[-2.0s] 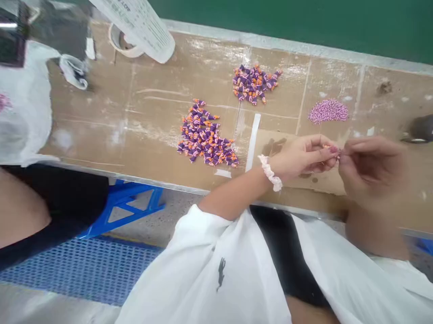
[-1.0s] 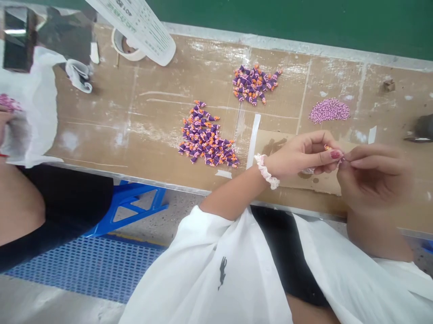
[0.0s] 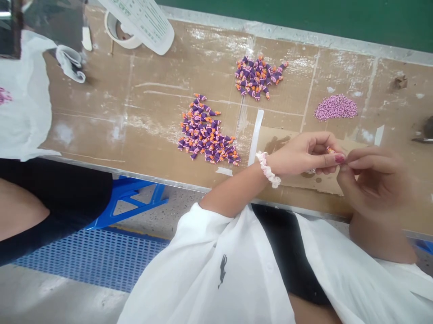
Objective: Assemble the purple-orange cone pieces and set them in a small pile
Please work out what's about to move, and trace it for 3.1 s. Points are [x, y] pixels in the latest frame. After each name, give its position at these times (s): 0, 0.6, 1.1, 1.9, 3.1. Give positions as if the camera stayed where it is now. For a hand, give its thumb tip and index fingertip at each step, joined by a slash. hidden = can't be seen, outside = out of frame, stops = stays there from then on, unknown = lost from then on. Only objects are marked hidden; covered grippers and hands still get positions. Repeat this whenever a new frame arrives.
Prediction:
purple-orange cone piece: [336, 155] [351, 157] [346, 152] hidden hidden
thin wooden toothpick: hidden [363, 157] [353, 152] hidden hidden
left hand: [362, 160]/[337, 159] [360, 154]/[345, 153] [356, 150]/[344, 149] [237, 100]/[240, 93] [211, 111]/[214, 108]
right hand: [332, 172]/[344, 172] [368, 154]/[397, 162] [350, 157]/[367, 155] [347, 147]/[361, 144] [351, 141]/[353, 140]

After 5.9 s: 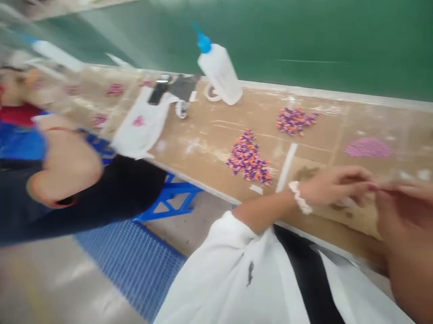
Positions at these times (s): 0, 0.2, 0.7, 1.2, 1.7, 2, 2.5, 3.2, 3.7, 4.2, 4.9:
purple-orange cone piece: [373, 186] [376, 186] [377, 188] [375, 188] [377, 189] [380, 182] [349, 154] [364, 175] [374, 187] [369, 188] hidden
thin wooden toothpick: hidden hidden hidden hidden hidden hidden [349, 188] [378, 185] [385, 189] [378, 193] [383, 159]
left hand: [383, 191]/[377, 189] [384, 190]/[370, 189] [380, 193]/[375, 191] [381, 194]/[374, 192] [384, 192]/[372, 192] [379, 195]/[378, 195] [356, 158]/[356, 140] [374, 178]/[360, 171] [379, 187]/[370, 182] [381, 190]/[362, 183] [307, 124]/[301, 110]
right hand: [368, 192]/[388, 190] [372, 195]/[399, 188] [374, 195]/[391, 187] [369, 195]/[376, 187] [371, 197]/[390, 191] [377, 198]/[401, 189] [352, 202]/[346, 185] [382, 195]/[407, 200] [378, 196]/[403, 209] [370, 200]/[387, 208] [385, 166]/[382, 161]

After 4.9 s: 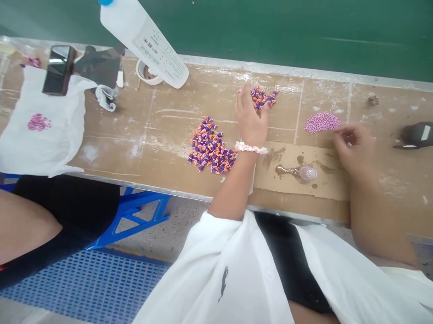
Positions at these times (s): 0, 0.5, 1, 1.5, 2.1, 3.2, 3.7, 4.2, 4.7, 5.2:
thin wooden toothpick: [334, 131] [316, 134] [318, 135] [319, 133] [323, 148] hidden [315, 164] [305, 166] [321, 165] [337, 156]
left hand: [267, 104]/[259, 89] [283, 118]/[280, 101] [284, 121]/[284, 106] [294, 128]/[297, 118] [330, 150]/[317, 154] [330, 158]/[330, 159] [235, 153]/[229, 147] [231, 147]/[234, 149] [257, 132]/[255, 133] [336, 155]/[329, 158]
right hand: [337, 138]/[334, 134] [323, 140]/[319, 139] [328, 139]/[322, 137] [322, 140]/[320, 136] [323, 154]/[325, 145] [329, 161]/[337, 149] [316, 169]/[315, 165] [313, 176]/[304, 172] [323, 168]/[322, 161] [336, 168]/[355, 169]

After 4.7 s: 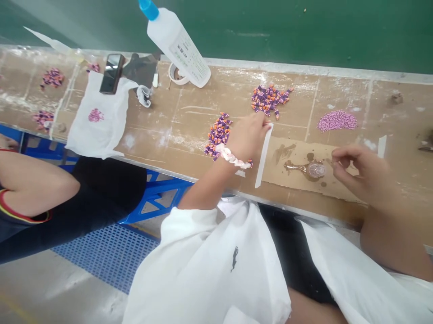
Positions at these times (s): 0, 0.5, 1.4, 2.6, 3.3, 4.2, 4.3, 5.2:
thin wooden toothpick: [329, 161] [346, 152] [341, 160] hidden [330, 144] [333, 149] [333, 150] [312, 162]
left hand: [268, 128]/[266, 129] [343, 150]/[337, 154] [345, 160]/[333, 158] [298, 122]/[301, 116] [334, 144]/[329, 147] [333, 151]/[332, 154] [333, 153]/[332, 156] [309, 120]/[313, 126]
right hand: [332, 165]/[331, 157] [345, 164]/[363, 165] [338, 169]/[345, 161] [323, 135]/[321, 138] [332, 146]/[330, 146] [332, 153]/[341, 151] [334, 153]/[344, 150] [321, 175]/[315, 171]

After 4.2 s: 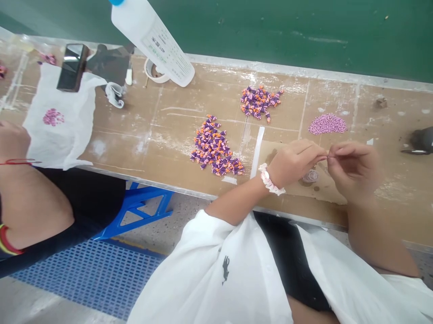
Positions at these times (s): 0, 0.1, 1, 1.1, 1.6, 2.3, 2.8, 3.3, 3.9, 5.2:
purple-orange cone piece: hidden hidden hidden hidden hidden [267, 146] [305, 126] [320, 149] [325, 161] hidden
thin wooden toothpick: [327, 156] [328, 157] [306, 168] [308, 169] [314, 171] [316, 169] [322, 164] [339, 157] [331, 163] [331, 151]
left hand: [327, 158]/[325, 160] [327, 160]/[326, 161] [303, 126]/[306, 132] [301, 124]/[304, 130] [235, 167]/[232, 166] [272, 150]/[267, 149] [301, 119]/[299, 120] [322, 146]/[316, 143] [331, 155]/[324, 156] [274, 107]/[272, 97]
right hand: [326, 160]/[336, 158] [328, 160]/[338, 157] [315, 180]/[309, 176] [315, 181]/[309, 176] [319, 181]/[322, 181] [320, 173]/[323, 173] [323, 168]/[326, 166] [337, 166]/[359, 162] [327, 172]/[342, 174] [328, 161]/[334, 156]

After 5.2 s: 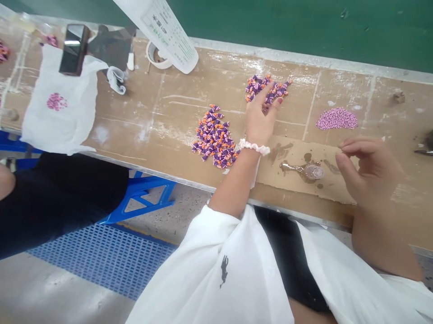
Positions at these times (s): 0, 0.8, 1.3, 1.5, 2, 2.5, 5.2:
thin wooden toothpick: [339, 148] [338, 131] [341, 137] [339, 134] [341, 154] [341, 160] hidden
left hand: [281, 98]/[279, 87] [291, 116]/[294, 113] [292, 118]/[294, 114] [295, 120]/[297, 116] [346, 162]/[342, 163] [345, 163]/[336, 164] [299, 115]/[300, 113]
right hand: [335, 159]/[341, 153] [346, 141]/[338, 136] [343, 144]/[343, 141] [340, 142]/[340, 138] [345, 160]/[362, 161] [338, 165]/[352, 175] [334, 158]/[340, 170]

